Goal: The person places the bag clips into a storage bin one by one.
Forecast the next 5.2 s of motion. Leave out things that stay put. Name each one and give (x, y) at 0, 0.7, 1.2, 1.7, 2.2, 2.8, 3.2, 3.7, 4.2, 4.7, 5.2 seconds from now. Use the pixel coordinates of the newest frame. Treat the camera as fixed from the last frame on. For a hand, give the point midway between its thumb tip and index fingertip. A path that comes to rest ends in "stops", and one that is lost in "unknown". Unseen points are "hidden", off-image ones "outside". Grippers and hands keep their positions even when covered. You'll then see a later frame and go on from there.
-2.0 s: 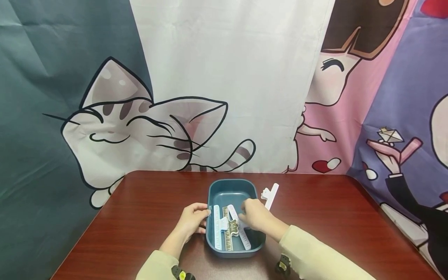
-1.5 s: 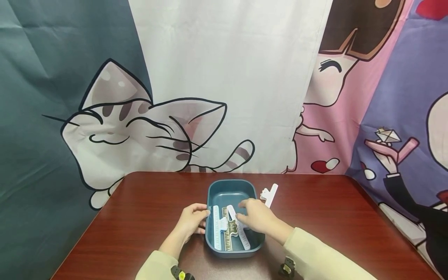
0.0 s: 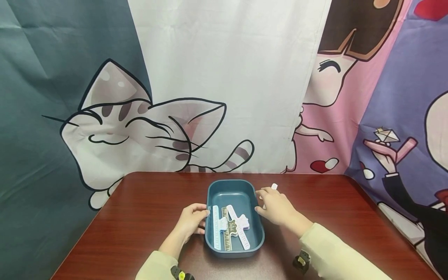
blue piano-key bag clip with white back: (272, 191) (272, 191) (272, 191) (272, 191) (272, 191) (266, 196) (265, 196) (266, 196) (269, 198) (276, 198) (278, 198)
right hand: (256, 202) (263, 200) (264, 200) (262, 201) (262, 200) (260, 197) (262, 197) (264, 197) (269, 193) (279, 190) (283, 193)

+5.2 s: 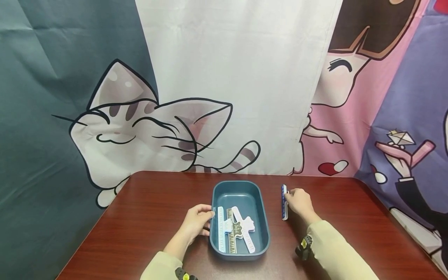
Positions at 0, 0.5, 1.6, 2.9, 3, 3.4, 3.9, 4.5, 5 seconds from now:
blue piano-key bag clip with white back: (285, 202) (287, 206) (280, 210) (275, 207) (275, 207) (273, 205) (270, 205) (261, 207) (255, 209)
right hand: (289, 195) (291, 200) (287, 206) (282, 204) (281, 203) (280, 202) (278, 202) (268, 204) (261, 206)

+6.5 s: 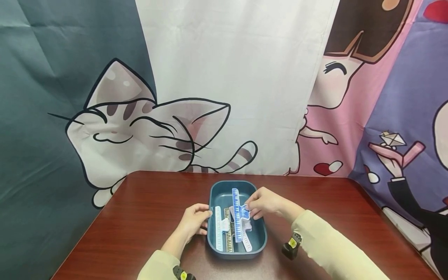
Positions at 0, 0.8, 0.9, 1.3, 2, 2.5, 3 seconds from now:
blue piano-key bag clip with white back: (239, 215) (235, 220) (235, 220) (233, 223) (232, 226) stops
right hand: (245, 210) (241, 214) (240, 215) (239, 218) (237, 222) (236, 221) (235, 217)

